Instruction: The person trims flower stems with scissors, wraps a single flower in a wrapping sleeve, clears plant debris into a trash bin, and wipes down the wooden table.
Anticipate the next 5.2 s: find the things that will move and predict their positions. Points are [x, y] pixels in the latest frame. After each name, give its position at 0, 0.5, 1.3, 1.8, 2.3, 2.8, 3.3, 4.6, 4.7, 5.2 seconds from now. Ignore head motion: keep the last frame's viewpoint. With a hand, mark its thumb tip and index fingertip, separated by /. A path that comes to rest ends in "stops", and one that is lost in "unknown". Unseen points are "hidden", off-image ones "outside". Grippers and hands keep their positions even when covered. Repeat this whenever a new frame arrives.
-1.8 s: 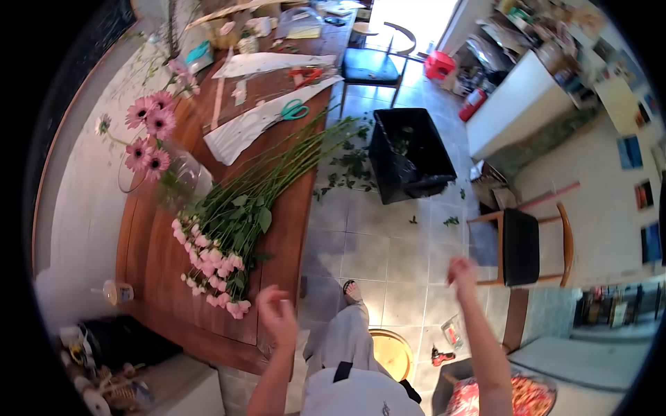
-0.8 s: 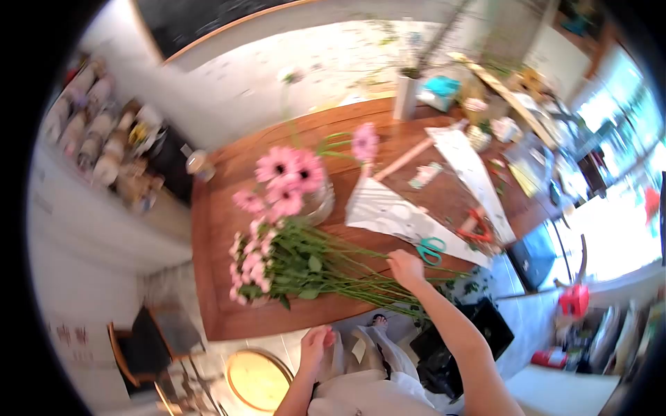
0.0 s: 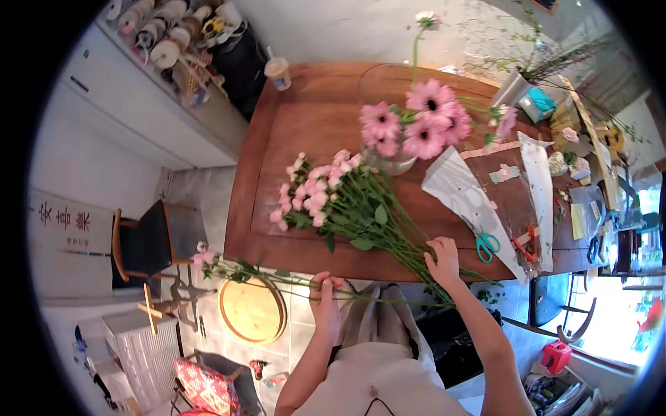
bunch of pink spray roses: [276, 277] [272, 267] [283, 267] [283, 271] [261, 274] [252, 280] [177, 312] [274, 279] [277, 282] [276, 290]
left hand: [327, 281]/[328, 273] [350, 295]/[349, 287] [363, 308]/[364, 301] [355, 307]/[357, 305] [328, 290]/[330, 292] [311, 292]/[317, 294] [223, 297]/[225, 292] [356, 306]/[349, 292] [358, 310]/[350, 294] [328, 301]/[326, 297]
right hand: [425, 255]/[427, 244] [372, 305]/[371, 305] [386, 320]/[384, 324] [390, 321]/[393, 322] [383, 327]/[381, 319] [366, 317]/[360, 308] [422, 275]/[425, 269] [376, 310]/[372, 303] [371, 313]/[366, 305] [413, 260]/[417, 257]

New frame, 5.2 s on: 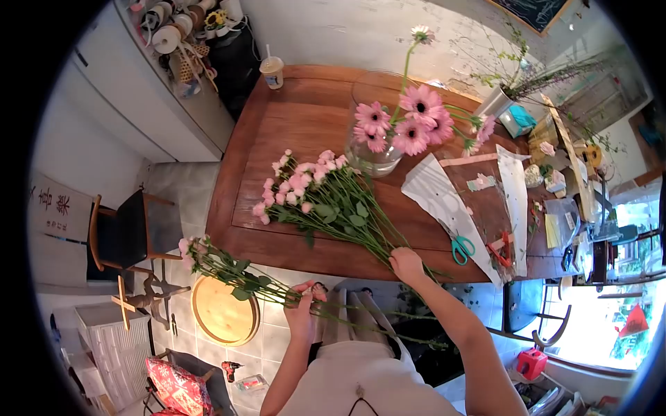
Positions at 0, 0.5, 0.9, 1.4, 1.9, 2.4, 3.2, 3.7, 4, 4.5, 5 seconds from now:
teal-handled scissors: [460, 245] [460, 245] [460, 245] [459, 243] [455, 265] [368, 338] [377, 342] [378, 337] [382, 335] [392, 334] [385, 336]
bunch of pink spray roses: [255, 283] [250, 278] [258, 278] [224, 291] [203, 311] [203, 312] [204, 318] [199, 318] [201, 322] stops
left hand: [310, 292]/[307, 288] [316, 292]/[314, 289] [327, 307]/[323, 292] [317, 309]/[311, 308] [304, 323]/[285, 293] [298, 334]/[278, 333] [305, 345]/[283, 340] [321, 348]/[297, 342] stops
right hand: [391, 258]/[395, 255] [394, 272]/[395, 269] [355, 317]/[353, 310] [463, 249]/[467, 234] [453, 277]/[450, 251] [373, 348]/[355, 331] [385, 354]/[368, 338] [386, 348]/[373, 338] [388, 349]/[378, 340] [404, 346]/[383, 330] [394, 348]/[378, 332]

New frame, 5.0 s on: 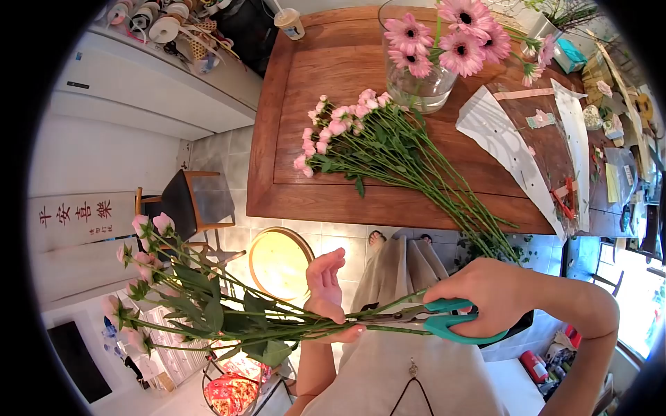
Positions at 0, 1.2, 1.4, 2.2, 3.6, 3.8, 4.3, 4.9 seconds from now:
teal-handled scissors: [442, 318] [503, 188] [520, 183] [522, 189] stops
bunch of pink spray roses: [229, 309] [250, 289] [273, 278] [291, 260] [313, 241] [308, 244] [294, 240] [252, 263]
left hand: [366, 327]/[337, 321] [345, 293]/[326, 285] [350, 276]/[340, 266] [355, 255]/[352, 252] [391, 257]/[388, 255] [385, 256]/[383, 255] [368, 249]/[367, 249] [297, 253]/[306, 252]
right hand: [453, 329]/[435, 306] [506, 199]/[509, 179] [519, 188]/[529, 180] [480, 179]/[479, 178] [412, 261]/[415, 257] [409, 260]/[411, 255] [414, 227]/[415, 224] [454, 187]/[456, 181]

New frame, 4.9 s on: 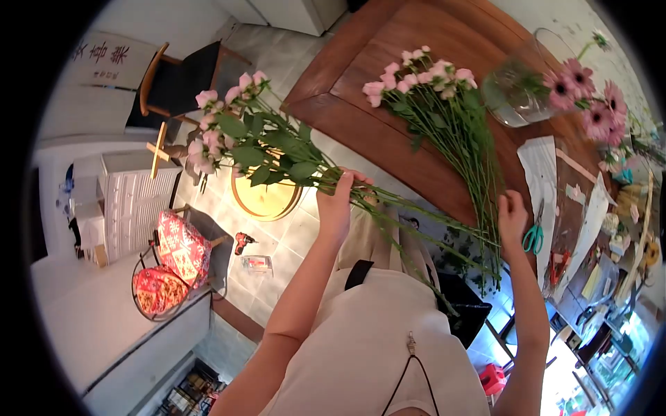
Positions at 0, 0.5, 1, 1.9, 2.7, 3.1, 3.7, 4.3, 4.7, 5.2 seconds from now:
bunch of pink spray roses: [286, 158] [309, 135] [253, 153] [194, 164] [213, 154] [276, 152] [254, 161] [228, 166] [288, 140] [280, 150]
left hand: [348, 172]/[356, 177] [402, 179]/[396, 176] [334, 156]/[330, 155] [250, 159]/[249, 162] [294, 161]/[292, 162] [370, 180]/[364, 181] [354, 196]/[346, 181] [318, 185]/[311, 179] [382, 185]/[369, 177] [371, 189]/[361, 182]
right hand: [503, 198]/[506, 194] [410, 188]/[409, 178] [410, 265]/[421, 210] [490, 196]/[496, 189] [505, 199]/[513, 191] [527, 210]/[534, 195] [400, 209]/[397, 193] [523, 189]/[526, 188] [490, 190]/[491, 181] [485, 164]/[481, 157]

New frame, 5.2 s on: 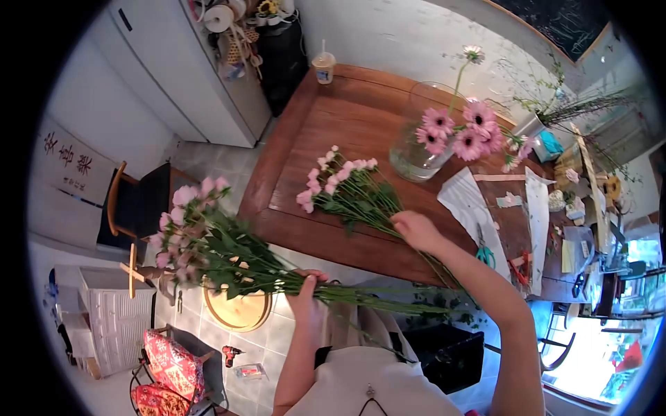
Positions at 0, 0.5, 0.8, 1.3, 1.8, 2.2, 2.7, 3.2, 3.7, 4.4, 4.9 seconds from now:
bunch of pink spray roses: [241, 264] [227, 269] [235, 267] [257, 253] [227, 274] [230, 270] [239, 255] [243, 257] [236, 263] [246, 244] [214, 250]
left hand: [313, 277]/[305, 274] [296, 279]/[288, 276] [306, 275]/[296, 270] [336, 276]/[316, 252] [296, 284]/[281, 275] [300, 282]/[285, 272] [311, 271]/[296, 261] [321, 277]/[301, 263] [305, 277]/[288, 265] [311, 262]/[302, 257] [272, 266]/[269, 263]
right hand: [397, 226]/[394, 222] [446, 230]/[447, 228] [464, 228]/[464, 222] [368, 283]/[365, 274] [420, 251]/[424, 248] [419, 243]/[421, 239] [414, 240]/[411, 236] [377, 243]/[377, 245] [431, 228]/[433, 225] [374, 281]/[373, 279] [425, 242]/[428, 239]

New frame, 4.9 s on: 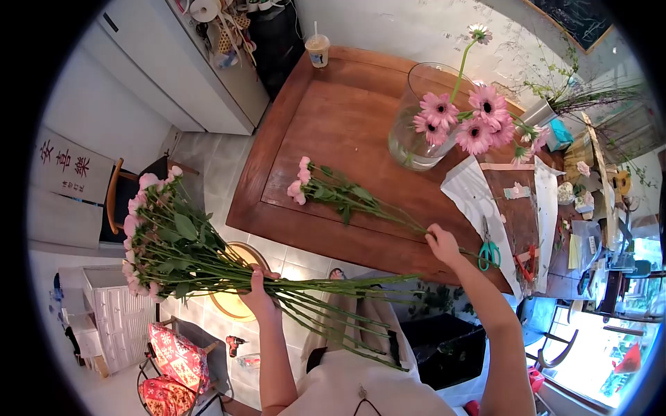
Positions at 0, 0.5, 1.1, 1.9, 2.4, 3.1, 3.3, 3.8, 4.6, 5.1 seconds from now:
bunch of pink spray roses: [198, 256] [204, 238] [212, 215] [207, 201] [217, 195] [226, 182] [225, 179] [226, 181] [192, 193] [199, 219]
left hand: [258, 270]/[255, 267] [275, 256]/[266, 251] [305, 255]/[293, 242] [338, 241]/[319, 231] [346, 242]/[327, 233] [344, 235]/[323, 226] [342, 232]/[322, 223] [343, 233]/[322, 219] [316, 241]/[289, 226] [328, 262]/[301, 249]
right hand: [425, 238]/[429, 234] [397, 241]/[396, 234] [363, 266]/[364, 262] [409, 288]/[402, 258] [420, 278]/[418, 275] [413, 281]/[405, 266] [410, 277]/[407, 260] [400, 271]/[398, 254] [366, 292]/[350, 276] [369, 306]/[353, 296]

